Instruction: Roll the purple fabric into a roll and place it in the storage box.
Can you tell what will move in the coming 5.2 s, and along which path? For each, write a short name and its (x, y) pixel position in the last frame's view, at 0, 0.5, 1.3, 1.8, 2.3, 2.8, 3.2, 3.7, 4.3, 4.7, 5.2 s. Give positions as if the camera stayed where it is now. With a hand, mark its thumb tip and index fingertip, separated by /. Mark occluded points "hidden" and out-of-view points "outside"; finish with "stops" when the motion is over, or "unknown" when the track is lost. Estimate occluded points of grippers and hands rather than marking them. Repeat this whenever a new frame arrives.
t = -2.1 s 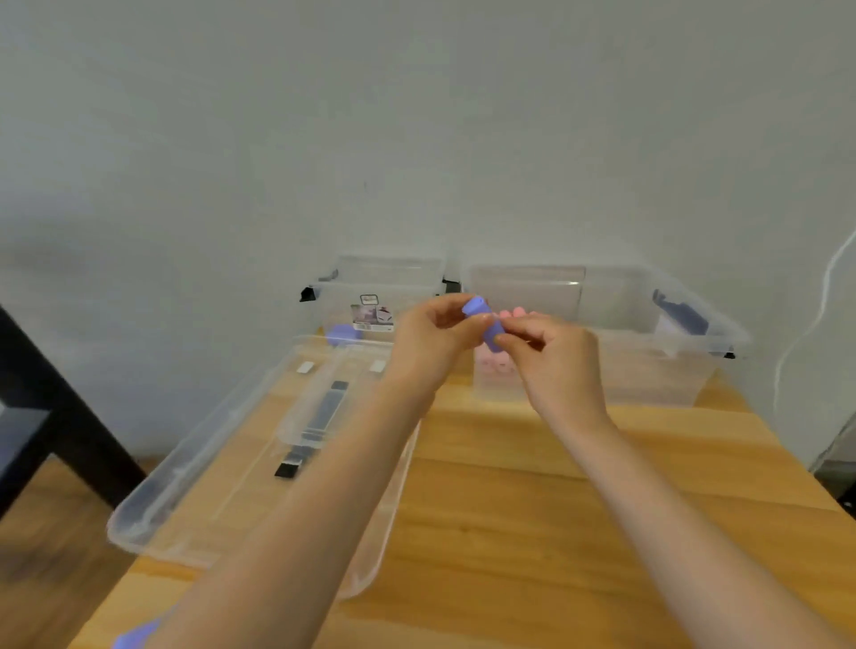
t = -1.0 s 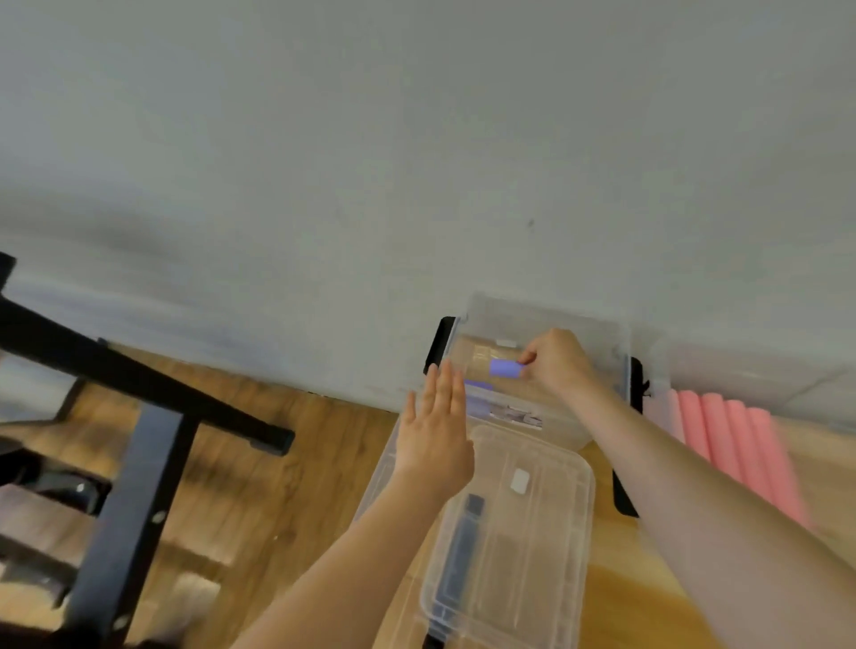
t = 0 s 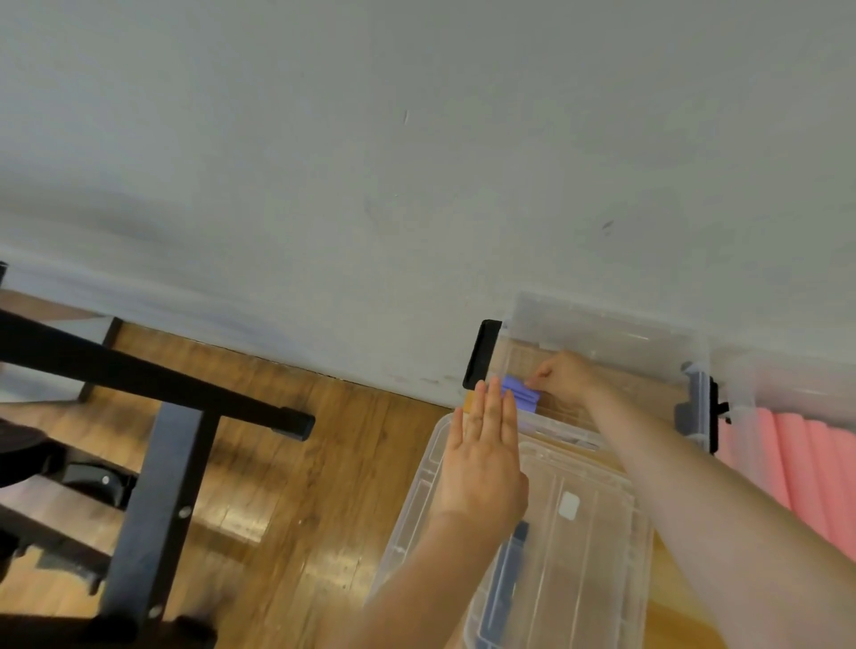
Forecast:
rolled purple fabric band: (522, 391) (520, 388) (534, 371) (567, 346) (575, 366) (606, 376) (600, 385) (611, 396) outside outside outside
left hand: (516, 446)/(501, 380) (511, 445)/(501, 379) (512, 448)/(503, 379) (569, 361)/(590, 354) (590, 382)/(604, 370) (614, 380)/(622, 372) (610, 383)/(608, 373) (609, 398)/(605, 386) outside outside outside
right hand: (526, 385)/(528, 387) (527, 393)/(523, 381) (549, 373)/(541, 363) (565, 365)/(572, 352) (581, 389)/(587, 375) (631, 379)/(628, 380) (612, 398)/(602, 369) (630, 387)/(633, 394) outside outside outside

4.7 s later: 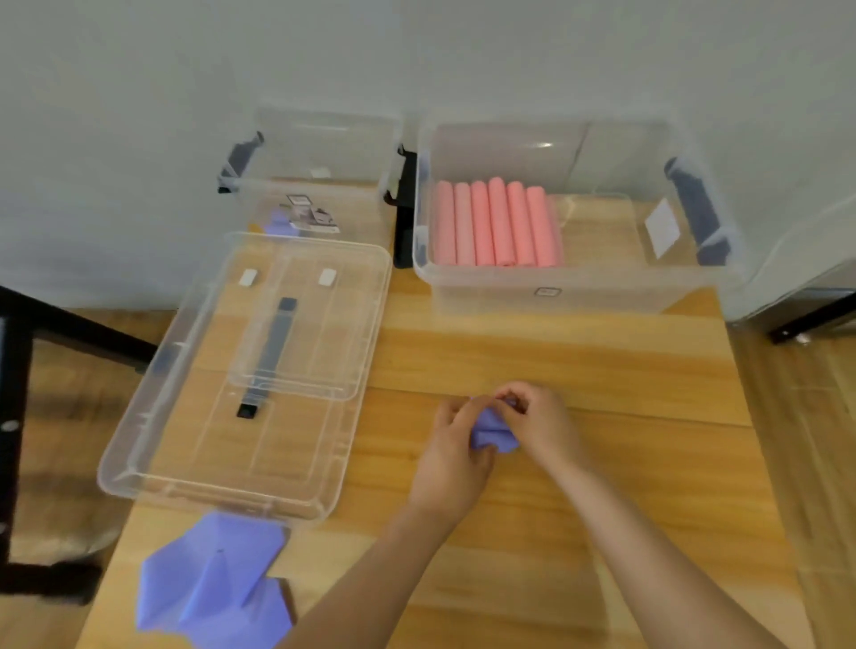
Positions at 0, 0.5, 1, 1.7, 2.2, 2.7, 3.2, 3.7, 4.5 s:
rolled purple fabric band: (492, 431) (495, 422) (480, 492) (475, 491) (475, 485) (478, 478) (480, 467) stops
left hand: (485, 443)/(491, 396) (479, 433)/(487, 419) (476, 528)/(477, 497) (488, 548)/(476, 546) (477, 535)/(478, 530) (463, 502)/(462, 476) (451, 495)/(456, 487) (468, 510)/(477, 482) (458, 473)/(457, 452)
right hand: (496, 404)/(487, 403) (516, 416)/(510, 408) (510, 516)/(503, 494) (506, 500)/(497, 488) (499, 507)/(489, 495) (503, 499)/(495, 488) (504, 482)/(496, 474) (504, 483)/(495, 461) (498, 480)/(499, 470)

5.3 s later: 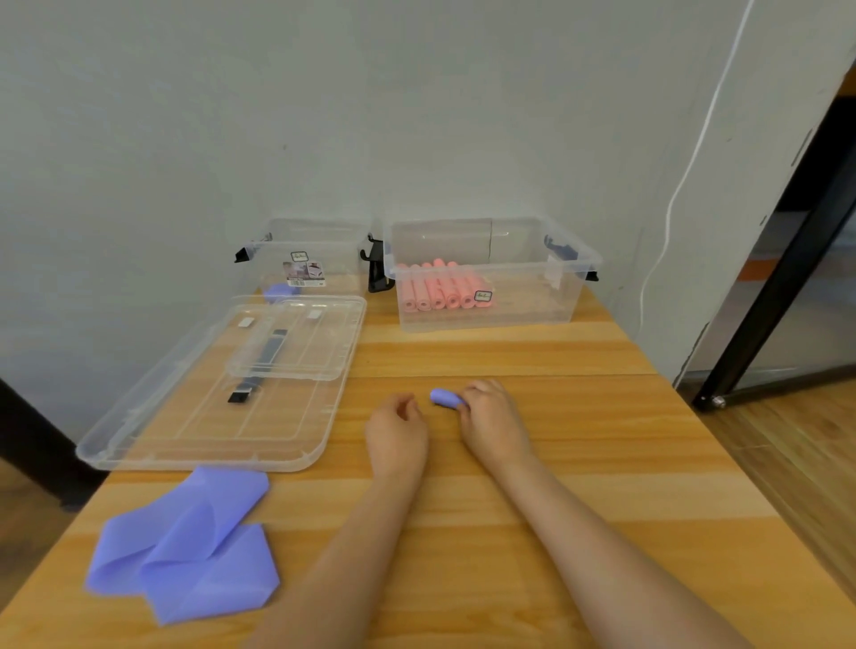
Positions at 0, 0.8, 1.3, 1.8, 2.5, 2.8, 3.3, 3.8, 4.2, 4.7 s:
rolled purple fabric band: (447, 399) (436, 428) (416, 289) (343, 234) (302, 243) (292, 268) (289, 277) (288, 282) stops
left hand: (410, 401)/(414, 395) (447, 438)/(445, 421) (412, 296)/(414, 273) (339, 238)/(340, 223) (258, 249)/(242, 217) (255, 255)/(238, 214) (260, 256)/(239, 215) (264, 286)/(251, 253) (264, 285)/(253, 255) (262, 242)/(238, 213)
right hand: (466, 412)/(454, 407) (457, 433)/(450, 407) (413, 314)/(414, 290) (353, 254)/(351, 241) (314, 245)/(311, 247) (302, 269)/(299, 271) (298, 281)/(297, 279) (297, 280)/(296, 281) (296, 276)/(299, 277) (292, 232)/(292, 236)

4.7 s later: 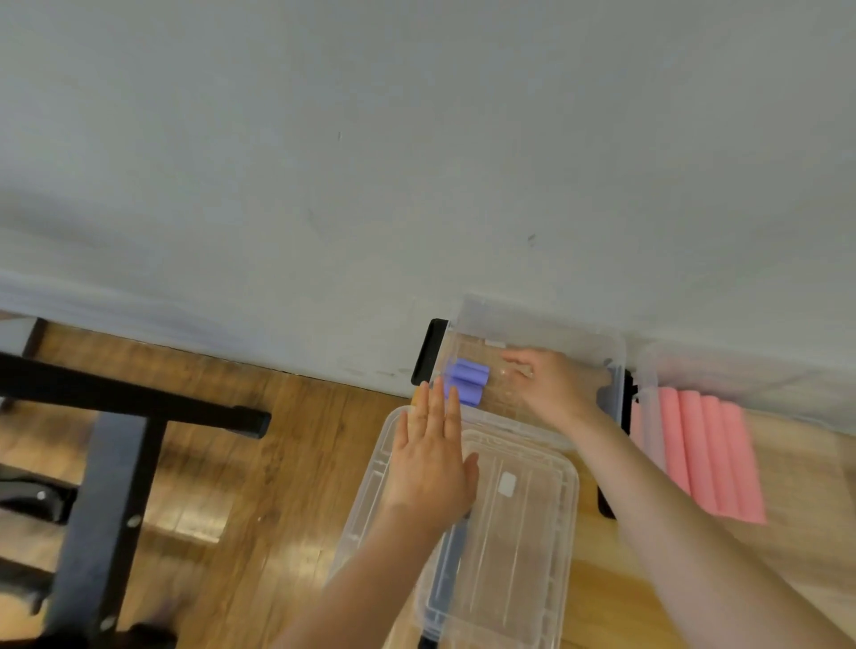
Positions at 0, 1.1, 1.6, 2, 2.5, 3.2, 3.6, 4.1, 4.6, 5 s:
left hand: (474, 436)/(444, 376) outside outside outside outside outside outside outside outside outside
right hand: (504, 365)/(498, 351) outside outside outside outside outside outside outside outside outside

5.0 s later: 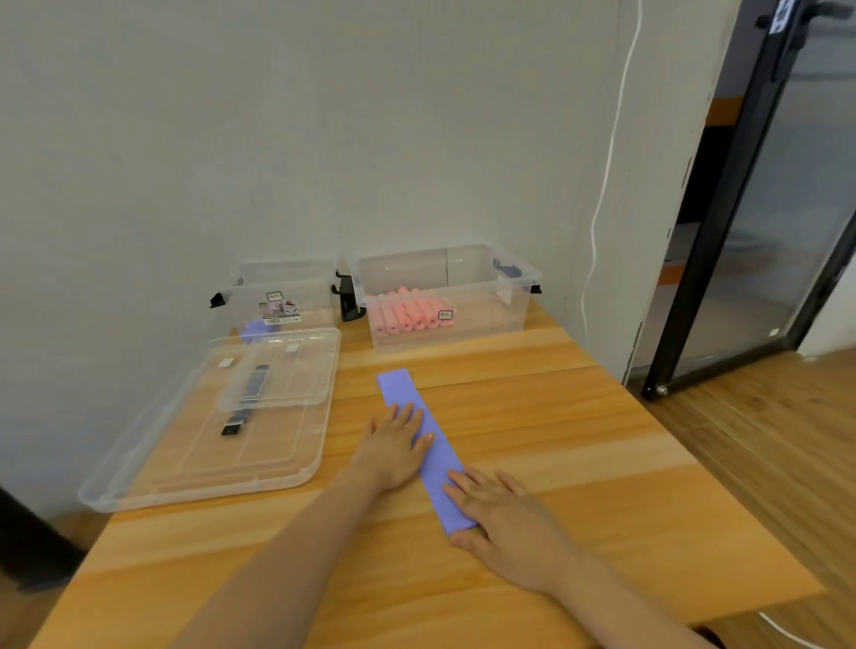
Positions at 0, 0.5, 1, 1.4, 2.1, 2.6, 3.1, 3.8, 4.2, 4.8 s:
left hand: (429, 431)/(419, 400) (463, 533)/(452, 529) (446, 525)/(453, 522) (458, 527)/(452, 542) (452, 521)/(450, 535) (449, 530)/(449, 529) (446, 524)/(444, 526) (441, 512)/(443, 497) (447, 527)/(447, 514) (436, 509)/(443, 507)
right hand: (457, 537)/(435, 474) (471, 524)/(464, 526) (473, 513)/(470, 514) (467, 519)/(465, 522) (469, 510)/(461, 508) (468, 498)/(459, 503) (470, 497)/(462, 504) (463, 497)/(459, 503) (464, 502)/(464, 506) (463, 503)/(458, 501)

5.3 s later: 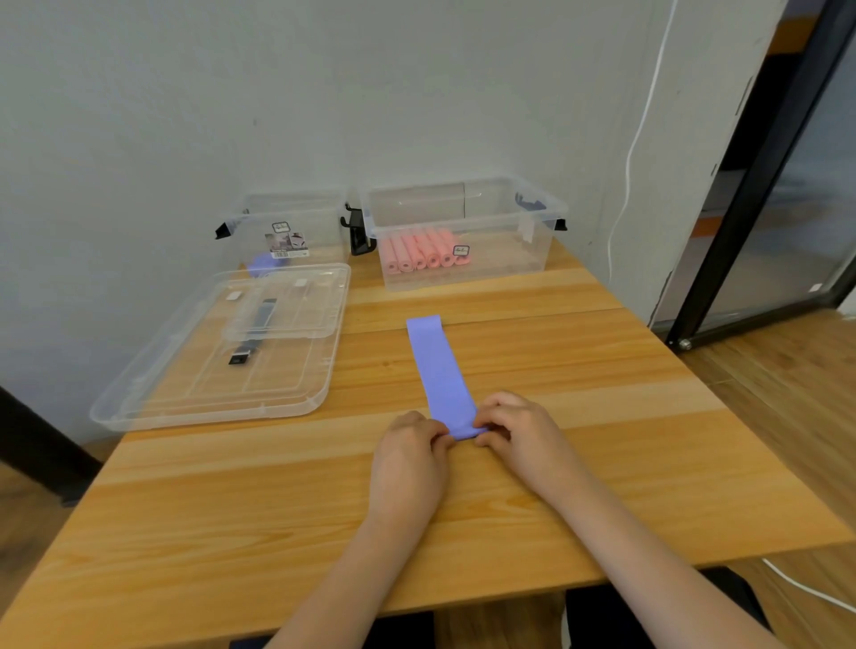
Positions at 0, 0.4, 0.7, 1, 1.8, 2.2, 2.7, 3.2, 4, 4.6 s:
left hand: (443, 433)/(446, 438) (447, 435)/(446, 433) (445, 434)/(445, 415) (452, 443)/(451, 438) (444, 440)/(447, 426) (437, 432)/(442, 423) (434, 429)/(439, 416) (434, 437)/(440, 421) (442, 431)/(441, 436) (433, 411)/(444, 406)
right hand: (480, 440)/(473, 432) (475, 427)/(467, 428) (485, 443)/(476, 418) (483, 435)/(475, 430) (482, 435)/(472, 422) (475, 431)/(468, 411) (475, 431)/(467, 419) (470, 437)/(460, 420) (467, 418)/(466, 421) (471, 412)/(464, 404)

